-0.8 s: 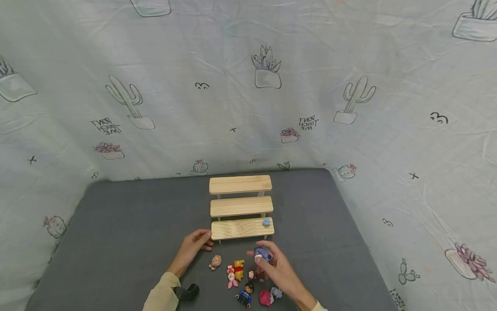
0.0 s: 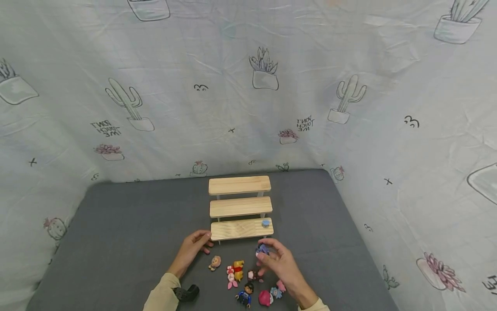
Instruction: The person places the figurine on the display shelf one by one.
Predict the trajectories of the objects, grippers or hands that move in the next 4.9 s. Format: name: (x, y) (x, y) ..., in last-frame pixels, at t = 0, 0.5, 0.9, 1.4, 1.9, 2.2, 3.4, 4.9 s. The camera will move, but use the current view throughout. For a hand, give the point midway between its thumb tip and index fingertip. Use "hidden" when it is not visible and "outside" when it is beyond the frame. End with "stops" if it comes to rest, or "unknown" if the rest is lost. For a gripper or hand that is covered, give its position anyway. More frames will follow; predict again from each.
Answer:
purple-blue Eeyore figurine: (262, 250) (259, 245) (259, 239) (250, 233) (252, 225) (253, 222) (246, 223) (248, 229)
right hand: (255, 251) (255, 244) (257, 238) (252, 232) (253, 225) (252, 223) (243, 222) (244, 230)

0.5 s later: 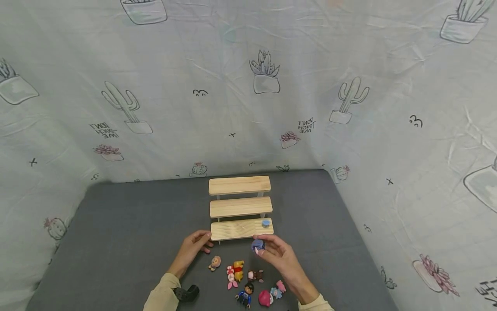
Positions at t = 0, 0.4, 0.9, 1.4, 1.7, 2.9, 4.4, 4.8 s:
purple-blue Eeyore figurine: (259, 246) (258, 240) (250, 235) (252, 227) (252, 224) (246, 223) (248, 230) (251, 222)
right hand: (255, 245) (257, 239) (252, 233) (252, 226) (252, 224) (243, 222) (244, 231) (247, 224)

